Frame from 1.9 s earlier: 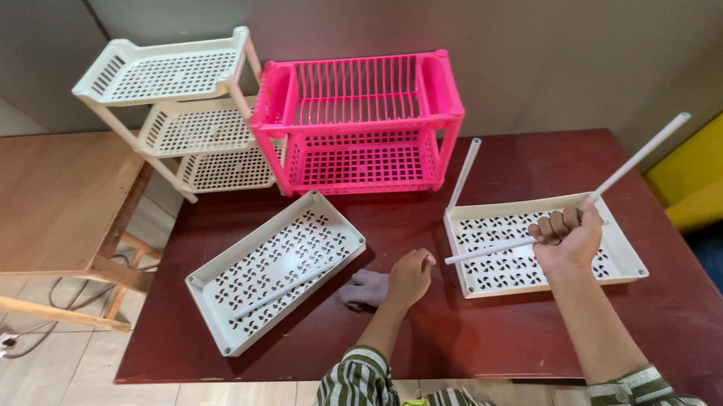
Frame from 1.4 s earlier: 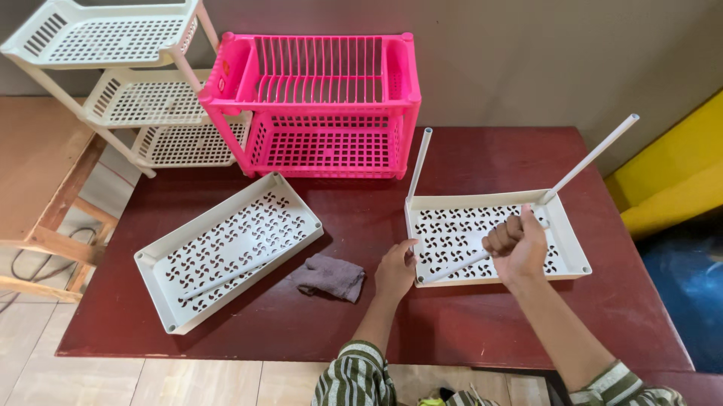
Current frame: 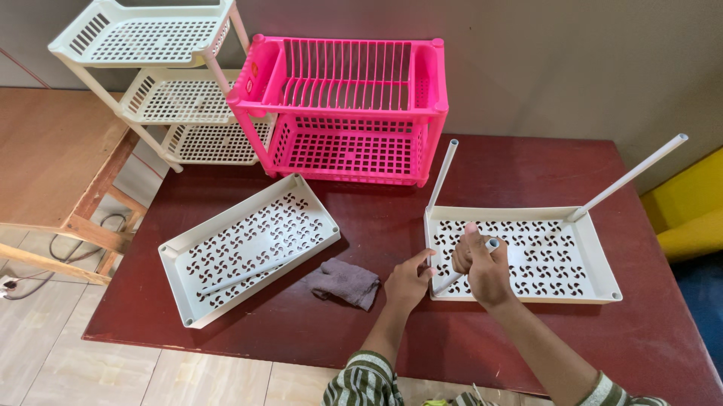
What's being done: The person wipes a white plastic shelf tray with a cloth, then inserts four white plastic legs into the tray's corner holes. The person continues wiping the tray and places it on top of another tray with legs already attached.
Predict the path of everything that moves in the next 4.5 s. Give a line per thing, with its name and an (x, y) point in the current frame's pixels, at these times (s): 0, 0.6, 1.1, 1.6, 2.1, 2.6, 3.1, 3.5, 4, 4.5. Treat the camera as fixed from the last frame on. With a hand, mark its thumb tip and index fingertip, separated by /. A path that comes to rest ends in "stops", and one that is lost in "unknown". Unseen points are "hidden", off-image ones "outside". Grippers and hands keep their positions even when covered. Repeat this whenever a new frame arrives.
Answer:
white plastic leg: (258, 270) (258, 270) (258, 270) (258, 270) (262, 276) (264, 275) (303, 222) (373, 182) (531, 136) (599, 151)
left hand: (434, 272)/(432, 252) (434, 271)/(432, 251) (433, 272)/(431, 251) (393, 262)/(393, 244) (259, 279)/(261, 267) (239, 296)/(241, 291) (281, 255)/(287, 250) (340, 216)/(339, 221) (405, 139)/(412, 144) (487, 126)/(485, 133)
right hand: (474, 225)/(480, 263) (457, 231)/(466, 263) (448, 244)/(460, 275) (432, 234)/(457, 214) (302, 270)/(296, 263) (293, 276)/(293, 270) (325, 203)/(320, 197) (399, 166)/(389, 161) (598, 134)/(581, 123) (603, 183)/(658, 131)

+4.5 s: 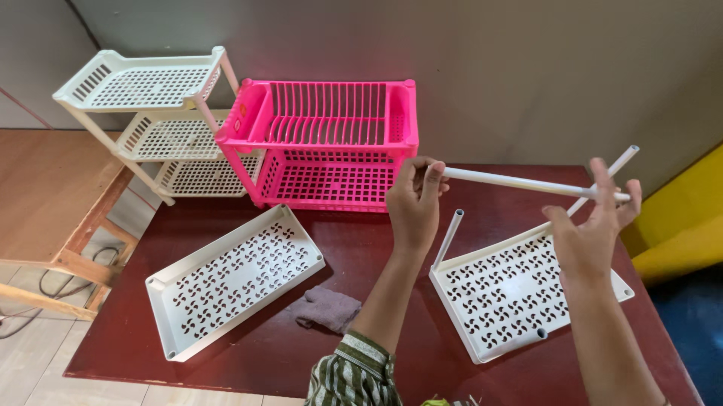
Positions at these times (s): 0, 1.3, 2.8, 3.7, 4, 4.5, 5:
white shelf tray with legs: (529, 292) (485, 272) (449, 265) stops
white plastic leg: (511, 345) (417, 269) (371, 264) stops
white plastic leg: (533, 185) (654, 268) (582, 274) (608, 259) (607, 265) (619, 276) (591, 267)
left hand: (438, 163)/(439, 169) (404, 247)/(415, 272) (496, 305)/(478, 285) stops
right hand: (550, 210)/(592, 163) (623, 252)/(617, 269) (559, 262)/(557, 292) (609, 261)/(641, 247) (596, 271)/(594, 252) (591, 274)/(580, 288) (563, 270)/(570, 276)

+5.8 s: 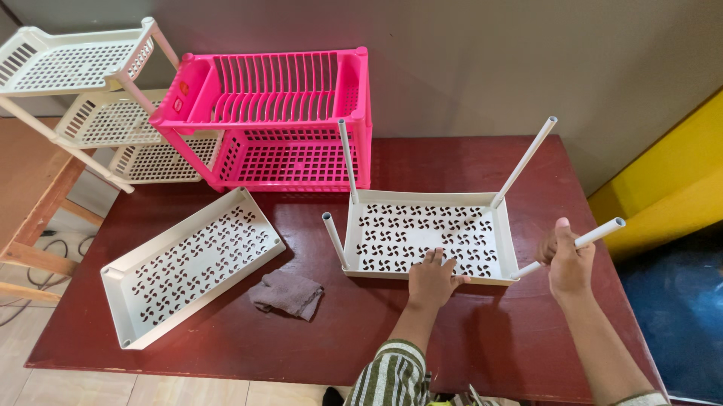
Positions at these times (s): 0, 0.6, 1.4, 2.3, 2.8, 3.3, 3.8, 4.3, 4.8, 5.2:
white plastic leg: (569, 248) (575, 248) (562, 246) (568, 245) (559, 250) (561, 251) (559, 250) (560, 250) (562, 255) (552, 259)
left hand: (469, 277)/(452, 260) (469, 278)/(452, 260) (469, 278)/(452, 261) (469, 281)/(452, 264) (469, 280)/(451, 261) (469, 280)/(451, 261) (469, 279)/(451, 262) (470, 280)/(450, 263) (434, 288)/(438, 265) (325, 304)/(327, 286)
right hand: (563, 221)/(564, 256) (580, 219)/(573, 257) (560, 220)/(558, 254) (565, 220)/(565, 254) (549, 230)/(546, 262) (550, 231)/(547, 263) (553, 230)/(541, 257) (567, 230)/(542, 257) (516, 256)/(551, 254) (425, 274)/(448, 270)

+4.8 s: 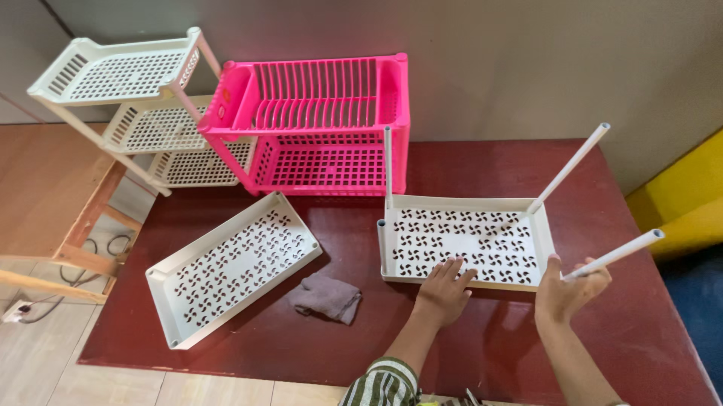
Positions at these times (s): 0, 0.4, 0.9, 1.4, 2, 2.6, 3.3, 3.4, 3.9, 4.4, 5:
white perforated shelf tray: (234, 268) (234, 268) (234, 268) (234, 268) (234, 268) (234, 268) (238, 276) (241, 281) (258, 282) (244, 292) (263, 293)
grey-purple cloth: (325, 298) (325, 298) (326, 297) (300, 291) (310, 290) (304, 284) (335, 254) (331, 257) (334, 267) (323, 244) (262, 289)
left hand: (468, 291)/(472, 268) (361, 306)/(362, 287) (304, 281)/(306, 274) (252, 275)/(292, 270) (287, 290)/(296, 287) (269, 283)/(313, 277) (265, 296)/(262, 301) (244, 295)/(239, 291) (188, 347)/(178, 319) (190, 357)/(159, 321) (202, 376)/(167, 338)
right hand: (553, 260)/(591, 258) (458, 276)/(482, 273) (328, 288)/(328, 270) (303, 263)/(295, 266) (306, 271)/(321, 277) (295, 293)/(313, 285) (328, 257)/(328, 250) (324, 260)/(325, 253) (327, 269)/(330, 259) (318, 249)/(317, 234) (263, 304)/(250, 277)

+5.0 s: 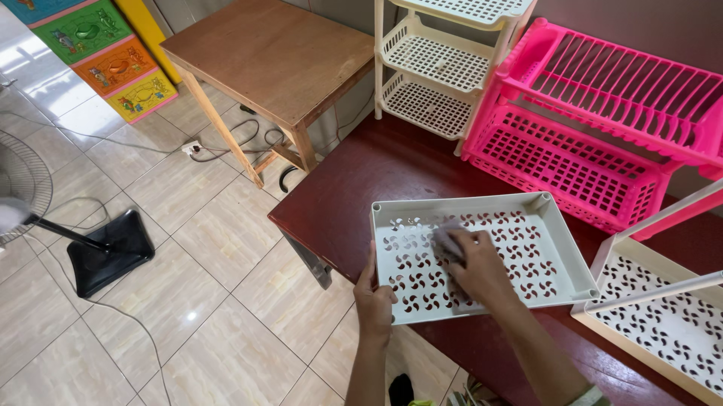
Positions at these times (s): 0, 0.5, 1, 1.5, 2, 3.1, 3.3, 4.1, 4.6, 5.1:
white perforated shelf tray: (477, 258) (484, 257) (486, 261) (487, 259) (493, 255) (480, 242) (479, 242) (479, 237) (489, 240) (497, 239)
grey-purple cloth: (450, 248) (488, 235) (495, 244) (517, 248) (521, 244) (530, 228) (422, 251) (537, 226) (514, 228) (506, 232)
left hand: (389, 293)/(373, 243) (392, 297)/(375, 246) (395, 293)/(379, 241) (397, 292)/(383, 238) (402, 288)/(389, 235) (393, 281)/(375, 227) (395, 280)/(375, 226) (389, 283)/(368, 226) (398, 284)/(378, 226) (401, 285)/(380, 226)
right hand: (452, 264)/(453, 232) (493, 258)/(490, 227) (494, 269)/(491, 233) (512, 272)/(508, 243) (526, 274)/(514, 244) (516, 253)/(523, 225) (437, 285)/(432, 261) (524, 245)/(526, 223) (518, 254)/(511, 238) (519, 258)/(512, 245)

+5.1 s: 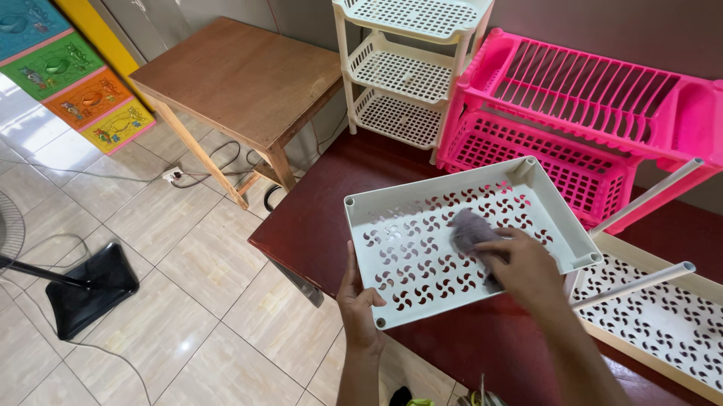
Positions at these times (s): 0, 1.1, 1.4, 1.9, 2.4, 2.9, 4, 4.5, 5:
white perforated shelf tray: (463, 242) (464, 246) (454, 247) (454, 254) (464, 254) (471, 256) (445, 266) (449, 265) (456, 260)
grey-purple cloth: (473, 235) (446, 247) (435, 248) (514, 244) (471, 248) (449, 272) (423, 291) (408, 301) (406, 302)
left hand: (376, 299)/(351, 242) (376, 301)/(354, 245) (376, 300)/(352, 245) (371, 310)/(349, 253) (380, 317)/(355, 259) (388, 337)/(354, 278) (380, 356)/(338, 300) (382, 354)/(341, 297) (388, 349)/(347, 292)
right hand: (488, 258)/(481, 247) (466, 271)/(459, 258) (443, 285)/(438, 269) (502, 261)/(509, 240) (487, 276)/(478, 260) (463, 305)/(459, 290) (452, 317)/(441, 302) (443, 322)/(429, 311) (442, 330)/(427, 316)

